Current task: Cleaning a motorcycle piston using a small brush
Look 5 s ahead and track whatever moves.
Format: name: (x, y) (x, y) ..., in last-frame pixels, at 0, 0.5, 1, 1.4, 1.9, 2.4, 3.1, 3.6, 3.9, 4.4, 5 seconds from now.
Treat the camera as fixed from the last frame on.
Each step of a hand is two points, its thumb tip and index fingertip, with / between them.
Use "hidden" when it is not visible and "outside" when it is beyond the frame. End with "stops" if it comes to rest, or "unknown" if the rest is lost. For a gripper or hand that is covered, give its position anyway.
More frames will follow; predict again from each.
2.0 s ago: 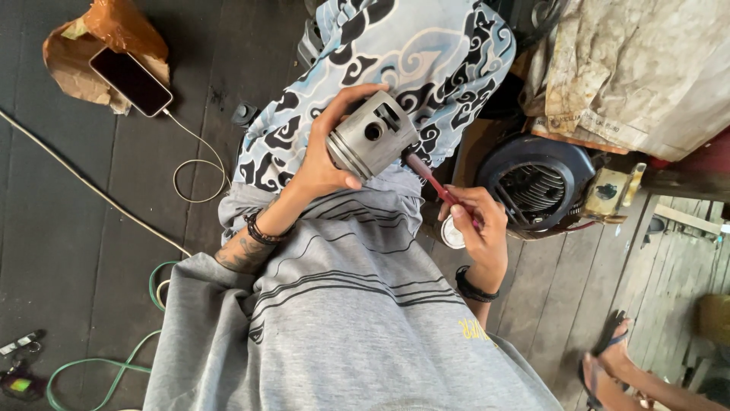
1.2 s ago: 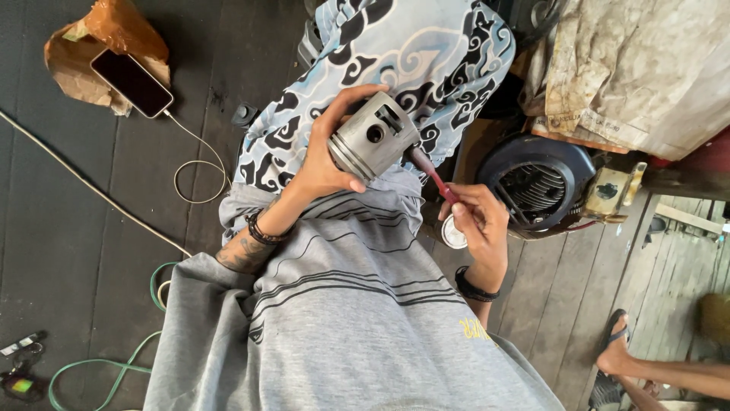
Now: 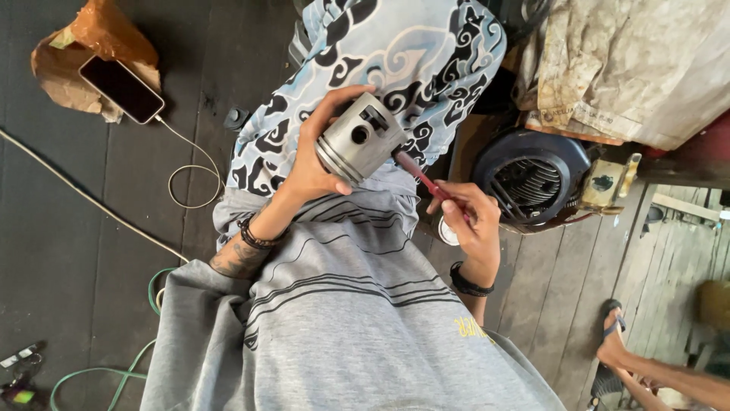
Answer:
right hand: (445, 200)/(438, 185) (442, 200)/(435, 183) (450, 206)/(441, 192) (444, 200)/(438, 185) (451, 194)/(454, 177) (440, 199)/(430, 182) (431, 197)/(420, 182) (432, 194)/(422, 179) (435, 195)/(429, 181) (430, 193)/(424, 180) (433, 194)/(422, 182)

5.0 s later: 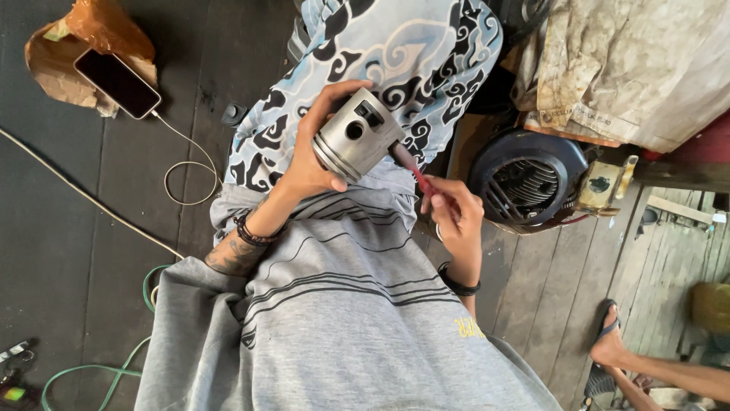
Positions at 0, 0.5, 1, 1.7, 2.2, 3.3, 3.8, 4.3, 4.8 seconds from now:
small red-handled brush: (420, 178) (424, 182) (424, 182) (425, 178) (425, 177) (417, 174) (420, 174) (418, 172) (433, 168)
left hand: (347, 200)/(365, 82) (347, 201)/(364, 82) (348, 204)/(365, 83) (353, 205)/(362, 85) (356, 206)/(365, 88) (344, 204)/(363, 85) (350, 208)/(364, 87) (339, 201)/(363, 84) (331, 196)/(363, 85)

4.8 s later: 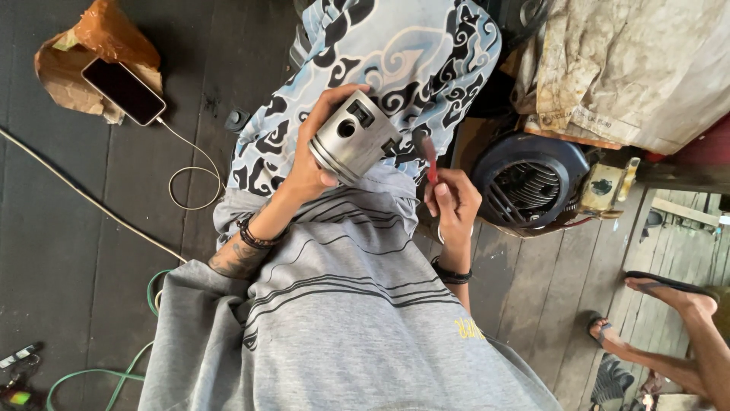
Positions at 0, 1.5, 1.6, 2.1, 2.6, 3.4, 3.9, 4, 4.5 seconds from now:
small red-handled brush: (432, 169) (420, 191) (428, 187) stops
left hand: (330, 196)/(361, 87) (347, 203)/(362, 86) (348, 204)/(364, 87) (349, 208)/(365, 92) (339, 206)/(362, 86) (346, 206)/(365, 87) stops
right hand: (442, 183)/(429, 179) (439, 200)/(428, 201) (444, 199)/(432, 196) stops

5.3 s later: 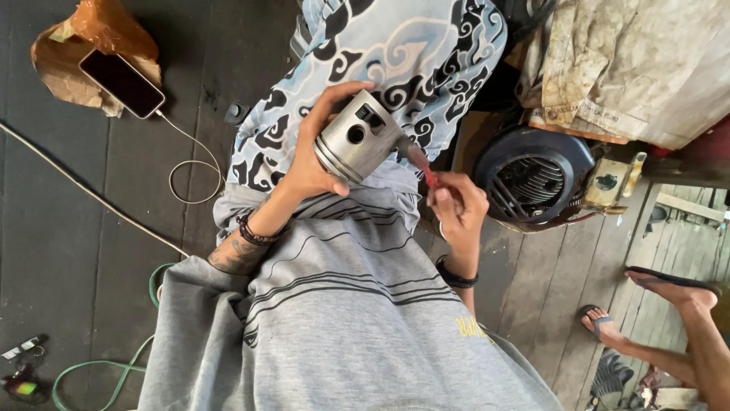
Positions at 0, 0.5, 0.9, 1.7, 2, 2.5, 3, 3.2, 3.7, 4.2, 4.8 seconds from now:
small red-handled brush: (429, 175) (405, 184) (406, 184) (393, 193) (419, 170) (410, 163) (406, 171) (397, 189) (393, 188) (388, 186) (392, 175)
left hand: (347, 204)/(367, 84) (346, 206)/(368, 82) (349, 206)/(370, 83) (347, 204)/(366, 81) (351, 204)/(367, 84) (343, 197)/(364, 84) (341, 194)/(361, 81) (337, 187)/(358, 81) (346, 189)/(362, 84) (351, 192)/(365, 86) (343, 190)/(362, 87)
right hand: (439, 188)/(430, 182) (416, 190)/(409, 189) (417, 188)/(409, 186) (403, 197)/(398, 196) (429, 177)/(420, 177) (419, 173)/(402, 175) (411, 179)/(392, 181) (406, 199)/(396, 197) (398, 194)/(388, 195) (396, 192)/(385, 193) (397, 180)/(387, 176)

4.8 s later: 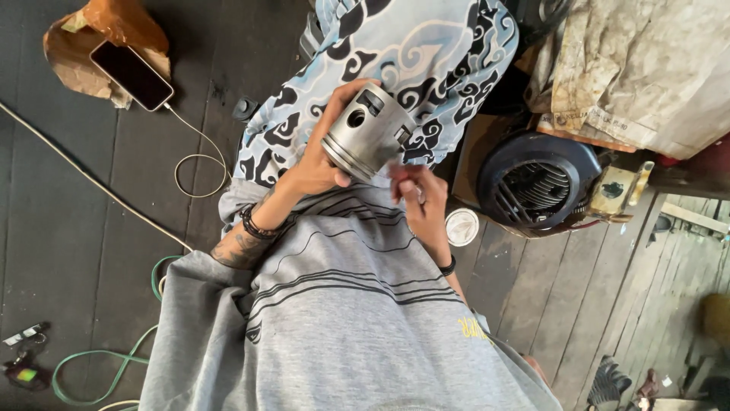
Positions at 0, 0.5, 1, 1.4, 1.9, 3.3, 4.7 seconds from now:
silver motorcycle piston: (367, 131) (358, 128) (354, 125) (351, 126) (348, 125) (354, 126) (353, 128)
small red-handled brush: (397, 175) (384, 180) (412, 157) (405, 163) (385, 178) (392, 179) (390, 175)
left hand: (348, 189)/(370, 85) (320, 172)/(366, 83) (308, 162)/(365, 80) (309, 157)/(366, 74) (271, 170)/(317, 107) (307, 167)/(368, 79) (295, 162)/(365, 76)
right hand: (402, 179)/(392, 175) (387, 184)/(385, 182) (414, 166)/(398, 166) (409, 174)/(392, 171) (394, 184)/(381, 183) (403, 184)/(389, 182) (395, 181)/(382, 181)

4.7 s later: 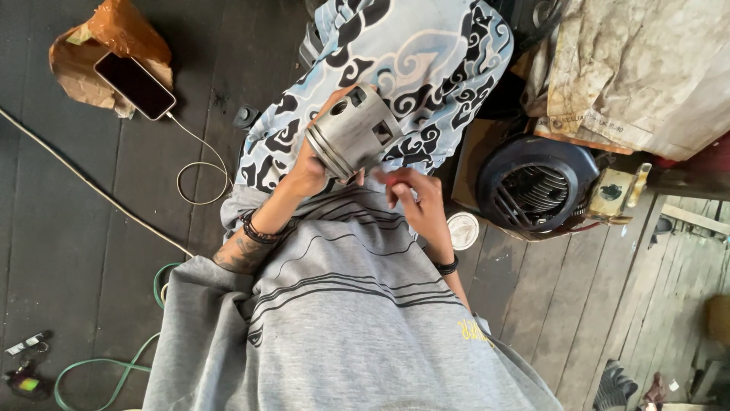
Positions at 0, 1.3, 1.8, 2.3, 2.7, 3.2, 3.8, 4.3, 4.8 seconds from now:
silver motorcycle piston: (354, 132) (370, 154) (433, 193) (425, 173) (442, 208) (466, 228) (417, 133) (403, 151) (403, 152)
small red-handled brush: (391, 178) (498, 42) hidden hidden hidden hidden outside (477, 186) (437, 184)
left hand: (297, 165)/(366, 82) (292, 150)/(387, 112) (377, 167)/(486, 182) (375, 155)/(494, 168) (355, 181)/(508, 189) (398, 202)/(517, 212) (357, 113)/(472, 138) (388, 135)/(443, 120) (342, 181)/(432, 106)
right hand: (395, 184)/(383, 185) outside unknown

